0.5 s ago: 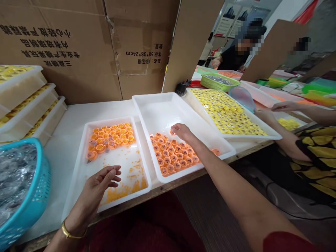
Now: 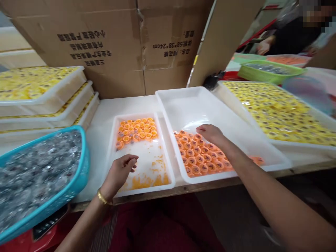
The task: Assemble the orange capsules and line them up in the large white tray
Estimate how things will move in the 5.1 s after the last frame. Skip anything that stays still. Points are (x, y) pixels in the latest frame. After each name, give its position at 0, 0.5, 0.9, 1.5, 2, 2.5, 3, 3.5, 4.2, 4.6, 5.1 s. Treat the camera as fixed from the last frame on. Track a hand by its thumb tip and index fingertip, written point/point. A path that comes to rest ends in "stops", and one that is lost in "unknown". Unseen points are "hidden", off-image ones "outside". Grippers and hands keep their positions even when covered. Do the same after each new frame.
orange capsule: hidden (150, 139) (145, 154) (142, 168) (142, 160) (143, 159) (146, 158) (145, 158) (145, 155) stops
left hand: (136, 158)/(138, 158) (148, 138)/(150, 138) (143, 154)/(143, 159) (136, 170)/(138, 172) (114, 146)/(116, 148) (121, 148)/(120, 152) (143, 160)/(145, 152) (147, 163)/(143, 157) (146, 160)/(141, 152) (142, 157)/(138, 148) (145, 159)/(147, 153)
right hand: (195, 131)/(193, 131) (156, 143)/(151, 140) (156, 153)/(148, 147) (142, 160)/(140, 162) (146, 155)/(144, 157) (148, 153)/(146, 154) (150, 153)/(148, 153) (150, 153)/(147, 154) (150, 153)/(147, 152) stops

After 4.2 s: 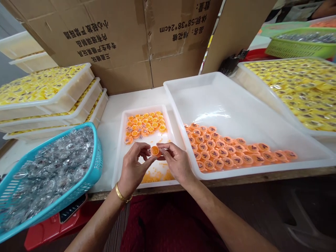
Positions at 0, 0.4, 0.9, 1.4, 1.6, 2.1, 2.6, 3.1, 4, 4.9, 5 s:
orange capsule: (155, 150) (156, 149) (157, 151) (157, 149) (158, 151) (158, 151) (161, 152) (202, 121) hidden hidden hidden
left hand: (156, 155)/(150, 148) (151, 152)/(147, 143) (155, 154)/(157, 148) (156, 152)/(159, 150) (159, 153)/(161, 152) (159, 151)/(157, 150) (163, 152)/(159, 149) (156, 155)/(155, 150) (118, 145)/(122, 142) (133, 145)/(133, 145) (135, 144)/(134, 144)
right hand: (160, 148)/(157, 147) (162, 147)/(158, 147) (161, 147)/(158, 146) (158, 151)/(158, 146) (157, 150)/(159, 145) (159, 151)/(160, 145) (161, 152)/(161, 146) (203, 120)/(203, 118) (188, 125)/(182, 124) (205, 119)/(208, 119) (205, 119)/(207, 120)

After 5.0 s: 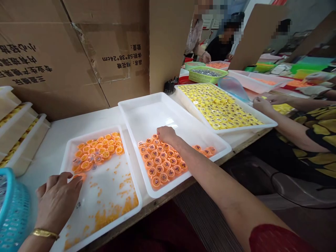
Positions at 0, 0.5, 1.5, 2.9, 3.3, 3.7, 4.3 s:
orange capsule: (81, 178) (81, 178) (105, 187) (108, 182) (108, 182) (110, 186) (140, 150)
clear printed capsule lid: (79, 204) (79, 204) (90, 192) (109, 180) (109, 180) (121, 168) (140, 149)
left hand: (79, 181)/(82, 180) (52, 187)/(57, 177) (67, 202)/(73, 192) (94, 186)/(94, 187) (95, 184)/(94, 184) (101, 184)/(101, 182) (95, 187)/(103, 176)
right hand: (156, 133)/(158, 134) (123, 147)/(120, 144) (90, 200)/(96, 191) (99, 193)/(97, 182) (99, 193)/(96, 182) (98, 188)/(101, 182) (136, 149)/(136, 144)

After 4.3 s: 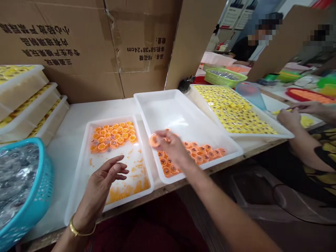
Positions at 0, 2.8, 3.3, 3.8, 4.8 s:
orange capsule: hidden hidden (133, 138) (133, 138) (137, 157)

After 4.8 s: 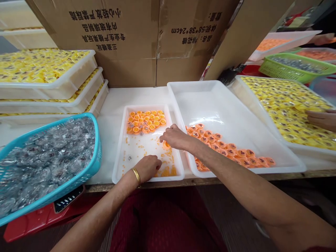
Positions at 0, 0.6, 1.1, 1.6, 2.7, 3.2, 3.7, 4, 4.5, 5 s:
orange capsule: (166, 145) (154, 159) (154, 161) (153, 166) (153, 151) (157, 145) stops
clear printed capsule lid: hidden hidden hidden hidden hidden (150, 144) (149, 145) (147, 146) (142, 144) (144, 147)
left hand: (154, 168)/(157, 172) (142, 159)/(144, 160) (151, 160)/(157, 161) (133, 162)/(138, 162) (130, 155)/(132, 160) (151, 146)/(148, 141) (149, 145)/(148, 141) (145, 147)/(145, 142) (142, 143)/(142, 143) (142, 148)/(143, 143)
right hand: (170, 140)/(162, 142) (157, 153)/(157, 154) (159, 157)/(156, 158) (156, 159)/(150, 158) (155, 149)/(156, 148) (160, 144)/(161, 144) (161, 144)/(162, 143) (161, 144)/(162, 144) (161, 143)/(162, 143) (159, 145)/(161, 145)

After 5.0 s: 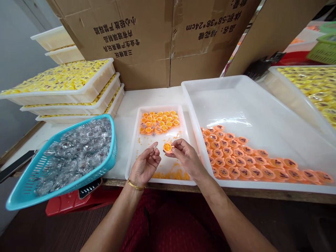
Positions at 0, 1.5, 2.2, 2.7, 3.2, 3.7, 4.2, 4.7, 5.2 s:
clear printed capsule lid: (155, 148) (158, 149) (158, 148) (156, 151) (155, 152) (156, 150) (165, 148) (167, 148) (169, 145)
left hand: (154, 148)/(154, 144) (156, 148)/(155, 148) (159, 154)/(158, 142) (155, 153)/(154, 149) (155, 153)/(152, 149) (155, 152)/(154, 148) (166, 145)/(170, 144) (166, 144)/(169, 142) (170, 146)/(169, 141)

